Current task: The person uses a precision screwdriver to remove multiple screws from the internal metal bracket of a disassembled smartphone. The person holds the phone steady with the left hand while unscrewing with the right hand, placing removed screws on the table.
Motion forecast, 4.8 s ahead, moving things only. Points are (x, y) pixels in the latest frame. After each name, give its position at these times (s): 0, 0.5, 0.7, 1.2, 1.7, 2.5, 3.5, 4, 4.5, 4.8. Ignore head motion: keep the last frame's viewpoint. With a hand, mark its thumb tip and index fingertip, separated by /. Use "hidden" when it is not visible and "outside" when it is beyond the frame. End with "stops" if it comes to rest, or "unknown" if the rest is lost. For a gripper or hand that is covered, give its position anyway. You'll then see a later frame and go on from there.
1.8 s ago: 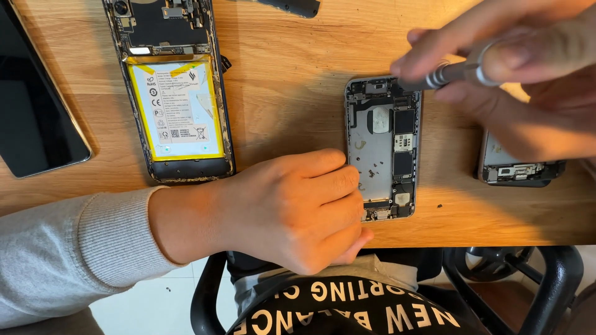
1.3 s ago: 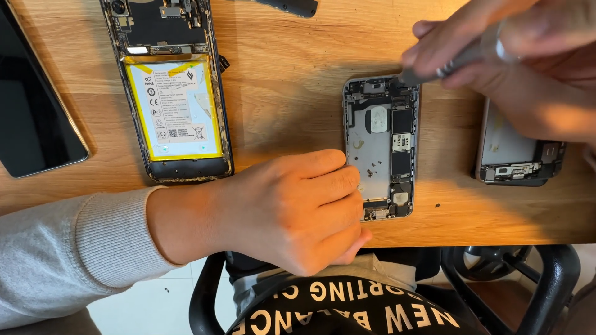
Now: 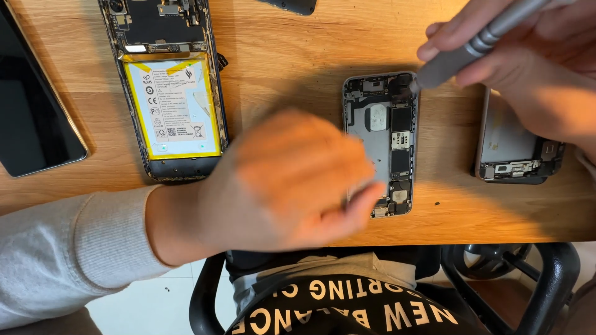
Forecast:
silver precision screwdriver: (477, 45) (481, 98) (494, 47) (463, 43) (460, 52) (468, 34) (467, 41) (451, 57) (456, 65) (453, 54)
left hand: (377, 181)/(348, 186) (378, 156)/(375, 152) (382, 157)/(366, 164) (378, 218)/(341, 197) (377, 217)/(335, 200) (377, 208)/(326, 204) stops
right hand: (451, 54)/(446, 56) (472, 116)/(459, 76) (459, 56)/(462, 49) (447, 53)/(489, 3) (450, 62)/(509, 16) (448, 42)/(457, 27) (452, 54)/(458, 33) (435, 95)/(488, 42) (464, 57)/(423, 66) (433, 66)/(443, 56)

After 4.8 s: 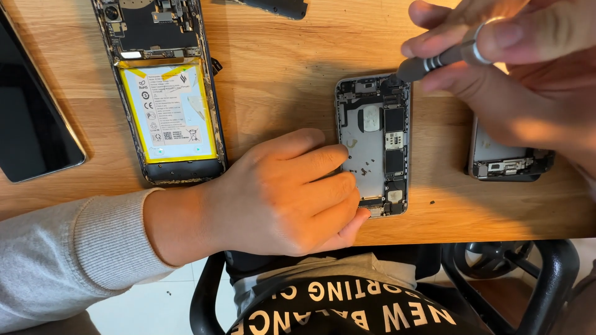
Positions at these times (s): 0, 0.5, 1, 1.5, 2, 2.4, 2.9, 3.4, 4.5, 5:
silver precision screwdriver: (445, 59) (442, 61) (442, 46) (487, 103) (492, 72) (432, 37) (392, 53) (384, 61) (405, 56) (402, 61)
left hand: (371, 207)/(324, 204) (371, 206)/(323, 205) (372, 206)/(323, 206) (380, 177)/(364, 149) (375, 170)/(361, 164) (380, 191)/(366, 170) (367, 236)/(331, 214) (370, 231)/(322, 222) stops
right hand: (426, 70)/(435, 61) (426, 56)/(444, 45) (431, 52)/(459, 47) (468, 135)/(440, 122) (449, 92)/(442, 87) (396, 57)/(400, 54) (371, 53)/(412, 15) (372, 87)/(399, 32) (393, 74)/(440, 30) (385, 96)/(433, 36)

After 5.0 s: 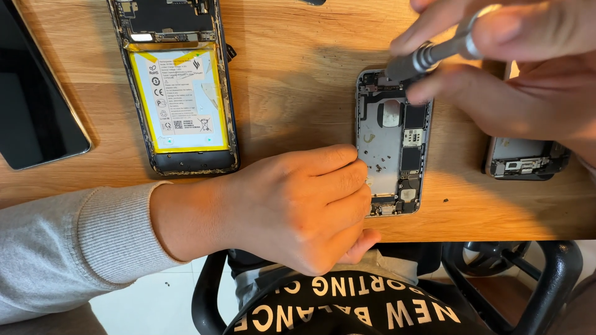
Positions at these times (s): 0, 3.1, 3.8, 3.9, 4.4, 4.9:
silver precision screwdriver: (433, 55) (428, 52) (435, 47) (431, 41) (447, 40) (491, 93)
left hand: (386, 234)/(338, 218) (388, 231)/(340, 215) (387, 230)/(340, 214) (387, 230)/(340, 214) (392, 216)/(347, 206) (389, 158)/(379, 152)
right hand: (407, 91)/(476, 27) (440, 63)/(429, 52) (428, 59)/(488, 10) (416, 78)/(483, 1) (431, 68)/(414, 44) (464, 124)/(431, 105)

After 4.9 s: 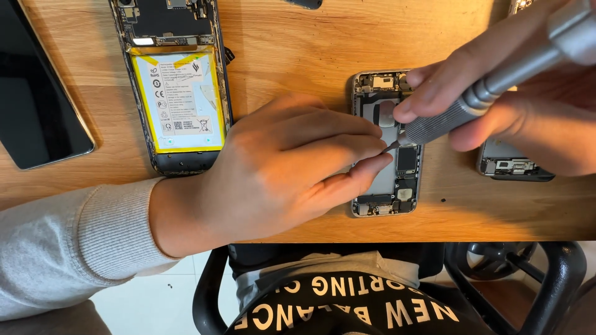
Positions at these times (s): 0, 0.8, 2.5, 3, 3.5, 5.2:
silver precision screwdriver: (484, 93) (426, 48) (411, 44) (409, 56) (407, 44) (395, 54)
left hand: (384, 157)/(374, 151) (369, 202)/(332, 212) (368, 195)/(340, 207) (370, 196)/(340, 207) (370, 195)/(339, 207) (374, 204)/(339, 207)
right hand: (459, 124)/(427, 105) (403, 43)/(410, 82) (405, 81)/(448, 22) (428, 85)/(421, 37) (434, 47)/(405, 36) (382, 76)/(414, 16)

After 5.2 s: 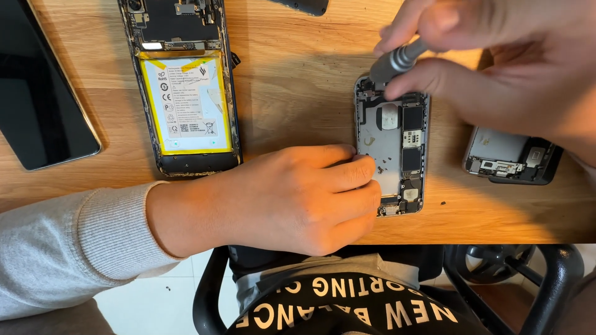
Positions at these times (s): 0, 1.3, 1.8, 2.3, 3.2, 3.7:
silver precision screwdriver: (402, 59) (482, 50) (473, 64) (416, 69) (426, 68) (429, 51)
left hand: (381, 204)/(346, 207) (385, 165)/(372, 146) (379, 162)/(372, 163) (380, 203)/(347, 206) (368, 194)/(340, 206) (348, 134)/(354, 110)
right hand: (388, 80)/(422, 23) (463, 98)/(434, 67) (441, 101)/(413, 87) (426, 90)/(446, 56) (396, 84)/(403, 42) (405, 66)/(406, 58)

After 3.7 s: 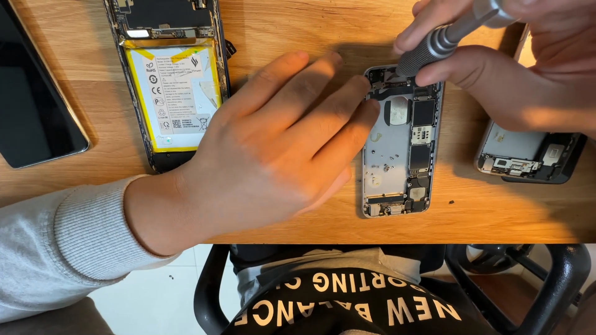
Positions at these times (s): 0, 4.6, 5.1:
silver precision screwdriver: (445, 38) (428, 45) (423, 43)
left hand: (356, 131)/(363, 104) (347, 123)/(356, 123) (347, 122)/(355, 122)
right hand: (417, 55)/(419, 45) (440, 41)/(405, 46) (406, 68)/(459, 10)

